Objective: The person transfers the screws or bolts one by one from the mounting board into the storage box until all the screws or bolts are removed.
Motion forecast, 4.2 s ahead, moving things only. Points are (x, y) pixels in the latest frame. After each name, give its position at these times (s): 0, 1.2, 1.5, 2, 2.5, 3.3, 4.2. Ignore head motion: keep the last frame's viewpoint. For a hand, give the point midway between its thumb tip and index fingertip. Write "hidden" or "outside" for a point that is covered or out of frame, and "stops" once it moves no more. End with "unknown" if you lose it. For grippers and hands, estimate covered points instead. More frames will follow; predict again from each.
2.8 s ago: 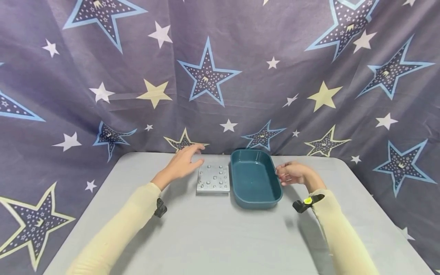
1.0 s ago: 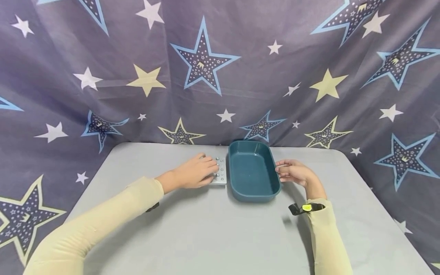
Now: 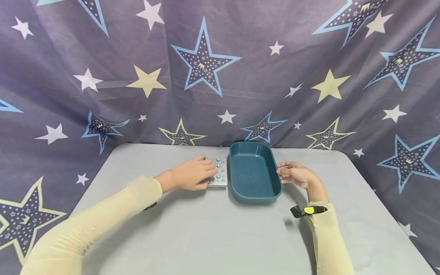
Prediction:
left hand: (206, 178) (210, 180) (210, 179) (210, 179) (210, 177) (210, 171) (213, 154)

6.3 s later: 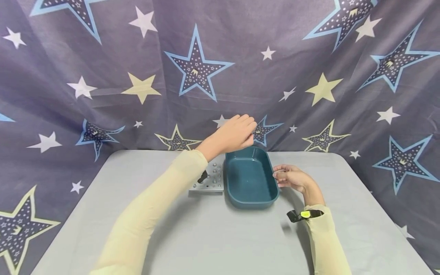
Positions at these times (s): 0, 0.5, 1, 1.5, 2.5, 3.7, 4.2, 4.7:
small silver bolt: hidden hidden (257, 152) (257, 158) (259, 166) (262, 172) hidden hidden
left hand: (244, 134) (249, 137) (247, 145) (245, 150) (250, 160) (256, 164) (255, 166) unknown

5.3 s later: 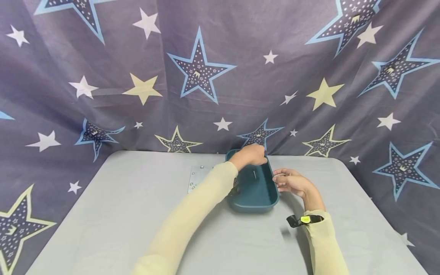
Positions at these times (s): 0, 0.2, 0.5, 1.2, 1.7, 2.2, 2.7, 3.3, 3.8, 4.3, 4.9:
left hand: (256, 161) (255, 155) (246, 150) (219, 165) (201, 173) (196, 183) (192, 186) (190, 187) stops

